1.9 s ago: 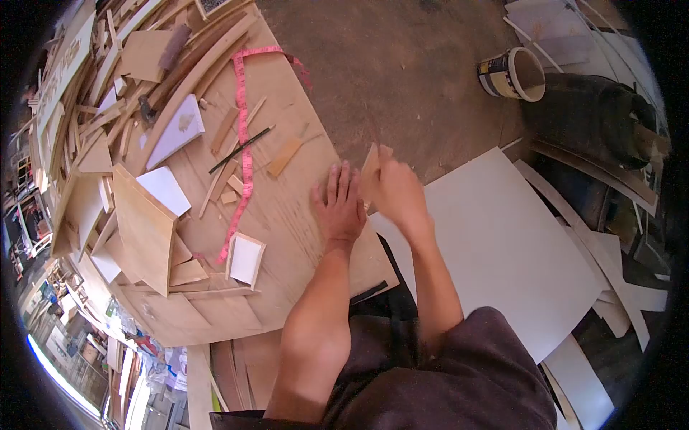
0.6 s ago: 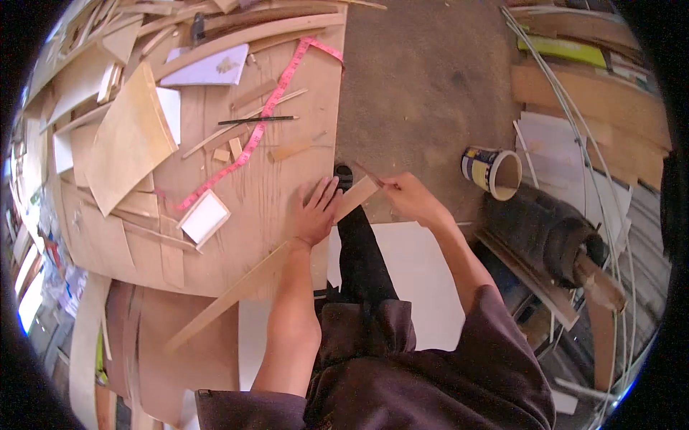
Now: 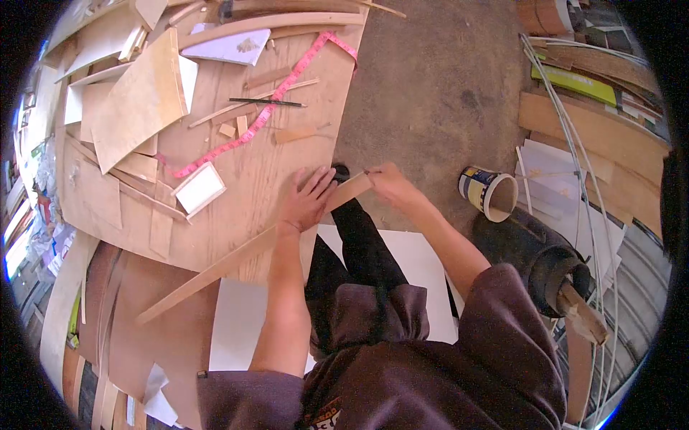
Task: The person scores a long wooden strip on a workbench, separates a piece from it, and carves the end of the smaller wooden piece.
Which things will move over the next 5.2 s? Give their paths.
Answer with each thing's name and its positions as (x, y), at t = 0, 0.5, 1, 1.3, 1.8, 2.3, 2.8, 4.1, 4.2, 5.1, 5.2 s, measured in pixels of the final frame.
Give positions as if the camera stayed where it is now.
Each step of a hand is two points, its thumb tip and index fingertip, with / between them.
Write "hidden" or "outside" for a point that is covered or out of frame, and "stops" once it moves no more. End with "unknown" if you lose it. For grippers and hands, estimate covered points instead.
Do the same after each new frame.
long wooden strip: (256, 244) (254, 247) (248, 251) (230, 253) stops
thin carving knife: (364, 173) (374, 183) (367, 174) (342, 185) (340, 187) (342, 189) (339, 186) (338, 187) (339, 190) (344, 202) (343, 199)
right hand: (370, 177)/(366, 185) (378, 191)/(373, 192) (371, 181)/(364, 185) (346, 195)/(343, 200) (341, 193)/(341, 196) (345, 193)/(341, 201) (346, 189)/(340, 197) (341, 188)/(343, 197) (342, 188)/(344, 197) (350, 198)/(351, 209) (349, 194)/(351, 207)

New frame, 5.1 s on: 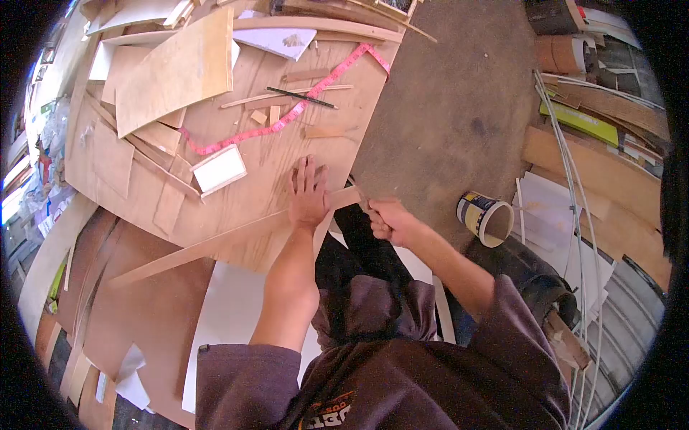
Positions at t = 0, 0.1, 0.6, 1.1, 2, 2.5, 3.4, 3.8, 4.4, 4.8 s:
thin carving knife: (363, 201) (361, 198) (356, 192) (354, 192) (356, 199) (355, 196) (356, 185) (357, 187) (360, 200) (359, 197)
right hand: (368, 198)/(369, 208) (368, 195)/(368, 207) (358, 193)/(358, 198) (356, 189)/(358, 196) (356, 204)/(356, 208) (357, 201)/(357, 208) (350, 187)/(350, 195) (354, 191)/(358, 198) (360, 196)/(365, 203) (362, 196)/(367, 204)

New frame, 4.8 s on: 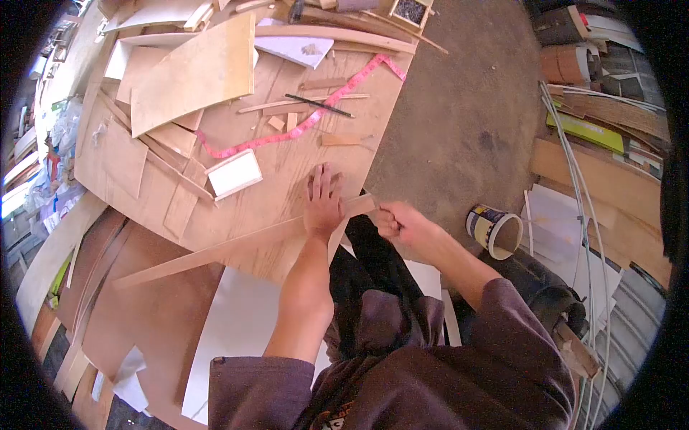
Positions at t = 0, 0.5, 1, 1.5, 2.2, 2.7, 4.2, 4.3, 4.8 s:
right hand: (379, 203)/(384, 210) (377, 210)/(386, 221) (374, 210)/(382, 219) (367, 197)/(371, 205) (385, 217)/(393, 228) (382, 214)/(389, 220) (364, 199)/(369, 203) (374, 203)/(381, 207) (385, 211)/(388, 220)

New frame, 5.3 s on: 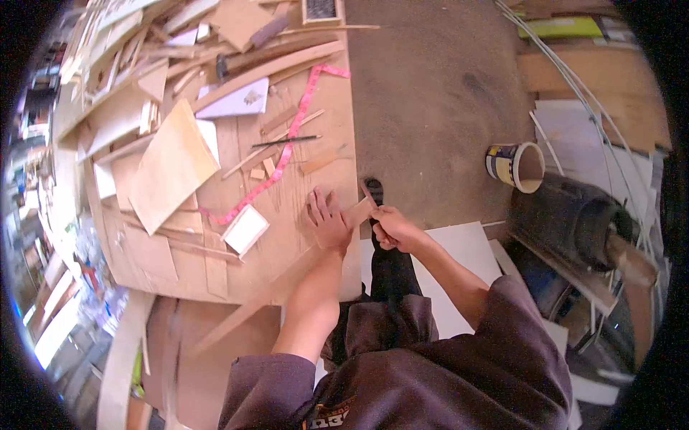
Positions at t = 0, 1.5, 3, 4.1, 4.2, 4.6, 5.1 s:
long wooden strip: (282, 284) (360, 214) (362, 214) (361, 214) (361, 215) (361, 215) (366, 210)
thin carving knife: (370, 200) (364, 213) (360, 218) (363, 223) (366, 222) (361, 226) (360, 209)
right hand: (373, 209)/(371, 216) (351, 219)/(377, 207) (347, 235)/(369, 220) (350, 240)/(352, 236) (352, 242)/(355, 240) (349, 238)/(366, 221) (358, 215)/(374, 200)

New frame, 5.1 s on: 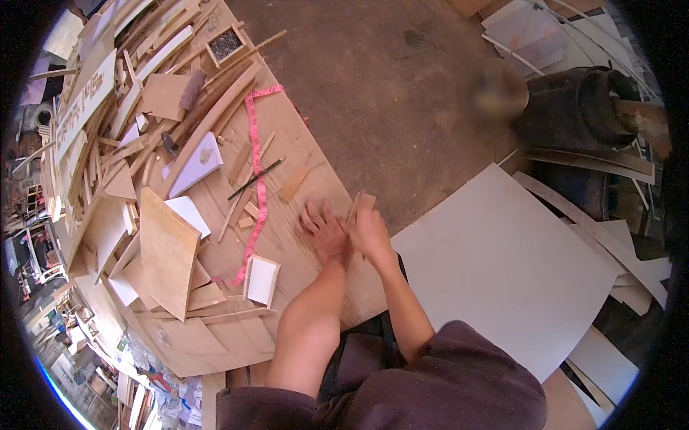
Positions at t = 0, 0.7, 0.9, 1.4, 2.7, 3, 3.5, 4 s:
long wooden strip: (363, 205) (362, 213) (366, 199) (362, 208) (362, 211) (361, 209) (362, 209) (353, 235)
thin carving knife: (354, 207) (360, 220) (359, 194) (358, 211) (361, 212) (358, 210) (359, 211) (363, 181)
right hand: (354, 215)/(364, 192) (360, 244)/(370, 216) (355, 211)/(367, 187) (360, 222)/(370, 194) (353, 229)/(371, 204) (354, 224)/(365, 204) (354, 238)/(363, 211) (357, 208)/(363, 194)

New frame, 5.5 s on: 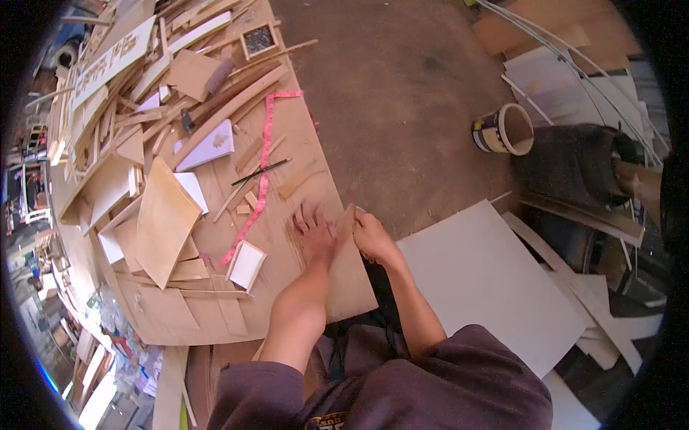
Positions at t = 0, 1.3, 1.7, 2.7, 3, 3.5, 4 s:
long wooden strip: (342, 231) (290, 299) stops
right hand: (359, 220)/(352, 225) (355, 206)/(359, 213) stops

